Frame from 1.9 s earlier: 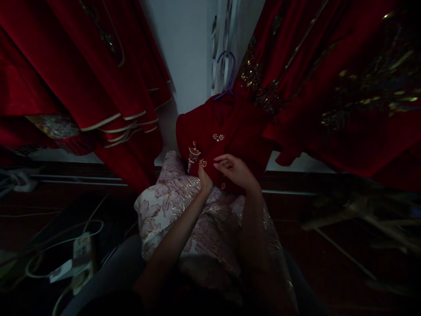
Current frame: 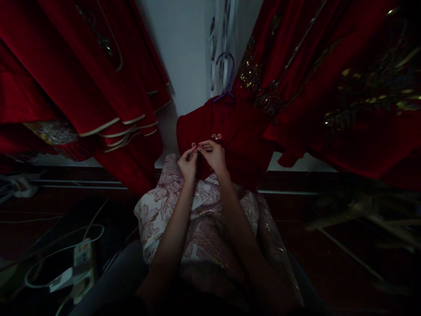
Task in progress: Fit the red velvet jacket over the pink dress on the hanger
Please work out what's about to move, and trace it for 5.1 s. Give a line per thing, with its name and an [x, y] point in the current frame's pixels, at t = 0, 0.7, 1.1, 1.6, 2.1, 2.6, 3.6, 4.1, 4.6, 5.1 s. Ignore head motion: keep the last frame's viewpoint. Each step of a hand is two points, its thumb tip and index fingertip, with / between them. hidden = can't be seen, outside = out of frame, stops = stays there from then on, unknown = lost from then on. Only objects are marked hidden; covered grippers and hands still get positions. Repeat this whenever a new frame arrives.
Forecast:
left hand: [198, 151]/[196, 148] [204, 168]/[205, 162] [203, 169]/[191, 160] [200, 170]/[197, 167] [209, 173]/[209, 169] [209, 175]/[208, 174] [210, 175]/[211, 176] stops
right hand: [200, 148]/[199, 146] [218, 169]/[215, 167] [216, 174]/[217, 170] [214, 177]/[215, 173] [219, 171]/[221, 169] [212, 170]/[212, 168] stops

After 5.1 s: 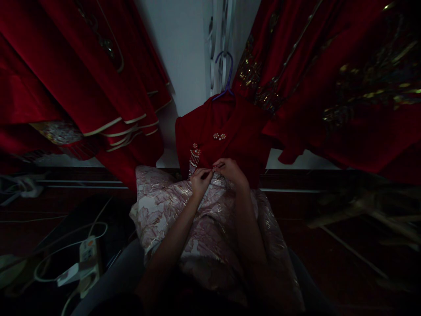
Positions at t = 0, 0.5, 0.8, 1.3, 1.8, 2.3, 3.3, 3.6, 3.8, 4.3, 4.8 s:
right hand: [216, 169]/[212, 166] [214, 167]/[210, 164] [213, 167]/[209, 164] [213, 167]/[209, 164] [212, 168]/[209, 164] [211, 168]/[210, 164] [225, 163]/[224, 160] [218, 170]/[216, 166] stops

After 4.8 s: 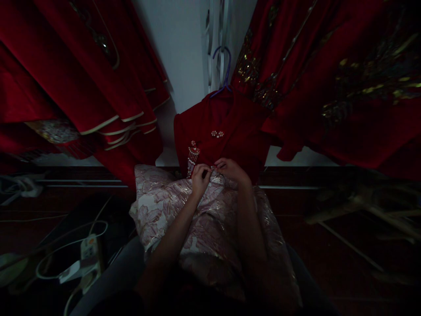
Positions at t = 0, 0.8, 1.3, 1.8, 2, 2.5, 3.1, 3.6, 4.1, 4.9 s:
left hand: [212, 170]/[210, 171] [211, 168]/[210, 166] [211, 168]/[209, 166] [208, 169]/[207, 167] [207, 168]/[207, 167] [198, 152]/[203, 154] [202, 147]/[203, 145] [228, 135]/[221, 127] [224, 135]/[226, 133] [225, 133]/[228, 133]
right hand: [215, 170]/[215, 165] [216, 165]/[215, 162] [215, 165]/[214, 162] [213, 167]/[213, 164] [213, 167]/[212, 165] [225, 171]/[224, 169] [222, 173]/[220, 170] [235, 183]/[229, 175] [235, 164]/[232, 158] [219, 105]/[225, 97]

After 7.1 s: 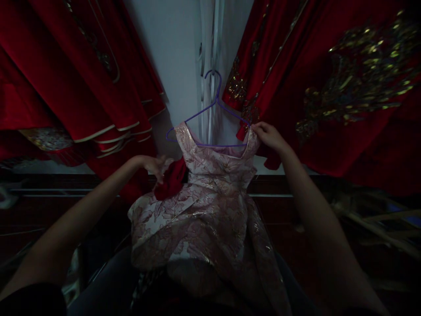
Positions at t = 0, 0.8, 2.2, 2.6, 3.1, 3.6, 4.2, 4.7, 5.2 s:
red velvet jacket: [173, 169] [173, 179] [173, 179] [173, 179] [173, 179] [173, 179] [173, 179] [173, 179] [173, 174]
pink brocade dress: [205, 215] [206, 219] [206, 228] [206, 227] [205, 225] [206, 221] [204, 219] stops
right hand: [252, 126]/[252, 131] [271, 147]/[269, 149] [280, 150]/[279, 146] [276, 145]/[273, 140] [246, 125]/[243, 123] [252, 123]/[252, 116] [256, 118]/[255, 114] [255, 120]/[252, 116] [255, 120]/[252, 117]

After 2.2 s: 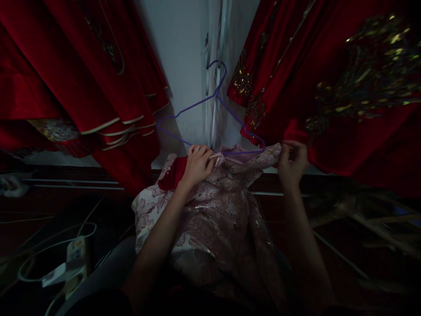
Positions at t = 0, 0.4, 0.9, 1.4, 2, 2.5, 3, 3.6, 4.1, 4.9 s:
red velvet jacket: [173, 174] [173, 174] [173, 174] [173, 174] [173, 174] [173, 174] [176, 168] [173, 144] [180, 135] [180, 142]
pink brocade dress: [208, 221] [208, 220] [207, 219] [208, 214] [206, 213] [206, 211] [207, 210] [208, 210] [207, 211] [203, 212]
purple hanger: [216, 97] [216, 97] [218, 99] [222, 97] [224, 98] [223, 99] [224, 97] [224, 97] [223, 94] [220, 95]
left hand: [215, 158]/[214, 159] [212, 158]/[212, 159] [220, 153]/[218, 156] [188, 141]/[187, 143] [173, 136]/[173, 140] [184, 122]/[181, 124] [180, 148]/[175, 151] [172, 114]/[172, 115] [198, 107]/[198, 104] [206, 100]/[204, 97]
right hand: [285, 146]/[284, 142] [282, 140]/[278, 136] [251, 120]/[249, 118] [258, 118]/[258, 110] [262, 113]/[261, 108] [260, 115]/[258, 110] [261, 114]/[258, 111] [261, 115]/[257, 114] [265, 116]/[260, 111] [252, 119]/[250, 118]

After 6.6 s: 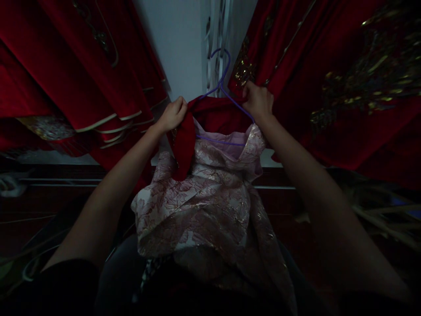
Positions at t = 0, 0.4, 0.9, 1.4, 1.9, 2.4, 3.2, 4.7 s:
red velvet jacket: [207, 123] [215, 124] [215, 124] [221, 130] [220, 142] [220, 144] [220, 139] [220, 137]
left hand: [189, 102]/[187, 108] [195, 110]/[195, 105] [195, 110]/[193, 104] [201, 109]/[196, 113] [211, 121]/[212, 132] [210, 142]/[208, 137] [218, 144]/[215, 139] [214, 154]/[218, 150]
right hand: [243, 95]/[244, 96] [288, 105]/[285, 101] [285, 127]/[287, 119] [257, 114]/[260, 118] [219, 127]/[217, 133] [218, 143]/[215, 134] [221, 142]/[219, 132] [229, 163]/[230, 148]

